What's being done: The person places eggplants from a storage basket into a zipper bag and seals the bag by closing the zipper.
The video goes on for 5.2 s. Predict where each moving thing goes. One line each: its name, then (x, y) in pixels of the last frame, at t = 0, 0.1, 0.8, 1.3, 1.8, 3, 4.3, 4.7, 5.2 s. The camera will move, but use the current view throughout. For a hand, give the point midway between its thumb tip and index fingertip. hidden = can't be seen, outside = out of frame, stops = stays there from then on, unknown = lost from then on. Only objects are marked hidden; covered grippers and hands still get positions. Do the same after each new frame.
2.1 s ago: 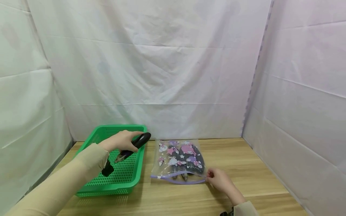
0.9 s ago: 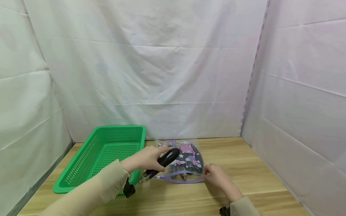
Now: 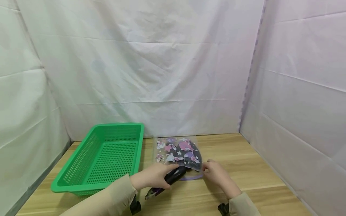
dark purple eggplant: (168, 181) (168, 181) (167, 182) (169, 180) (170, 179) (172, 176) (176, 173) (175, 172) (173, 169)
left hand: (176, 178) (175, 180) (173, 181) (172, 180) (172, 179) (175, 172) (175, 194) (170, 198) (173, 191)

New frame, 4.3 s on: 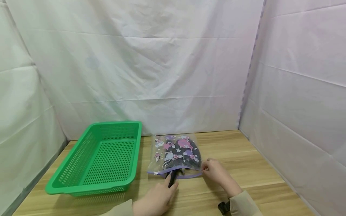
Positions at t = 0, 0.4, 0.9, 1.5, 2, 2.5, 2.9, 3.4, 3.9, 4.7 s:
dark purple eggplant: (175, 172) (174, 171) (172, 168) (169, 161) (168, 161) (166, 159) (165, 157) (164, 156) stops
left hand: (174, 193) (169, 198) (172, 190) (172, 188) (172, 191) (172, 189) (173, 185) (175, 178) (175, 175) (176, 172)

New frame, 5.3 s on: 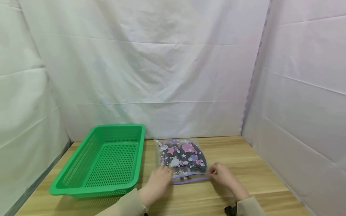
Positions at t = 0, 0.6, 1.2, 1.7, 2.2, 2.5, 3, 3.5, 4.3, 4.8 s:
left hand: (166, 178) (160, 179) stops
right hand: (211, 178) (209, 177) (173, 175) (166, 176) (163, 178) stops

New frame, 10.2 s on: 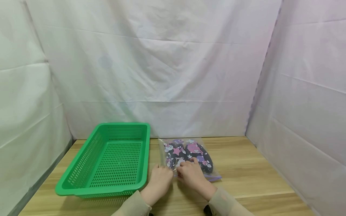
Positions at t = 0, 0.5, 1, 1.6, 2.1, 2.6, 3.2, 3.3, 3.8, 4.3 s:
right hand: (179, 179) (181, 178) (182, 178) (185, 180) (187, 180) (188, 181) (190, 180) (191, 180) (194, 181) (196, 181)

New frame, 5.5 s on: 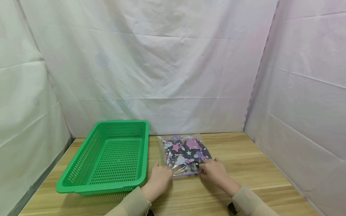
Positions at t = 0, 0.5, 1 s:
right hand: (202, 175) (207, 175) (212, 174)

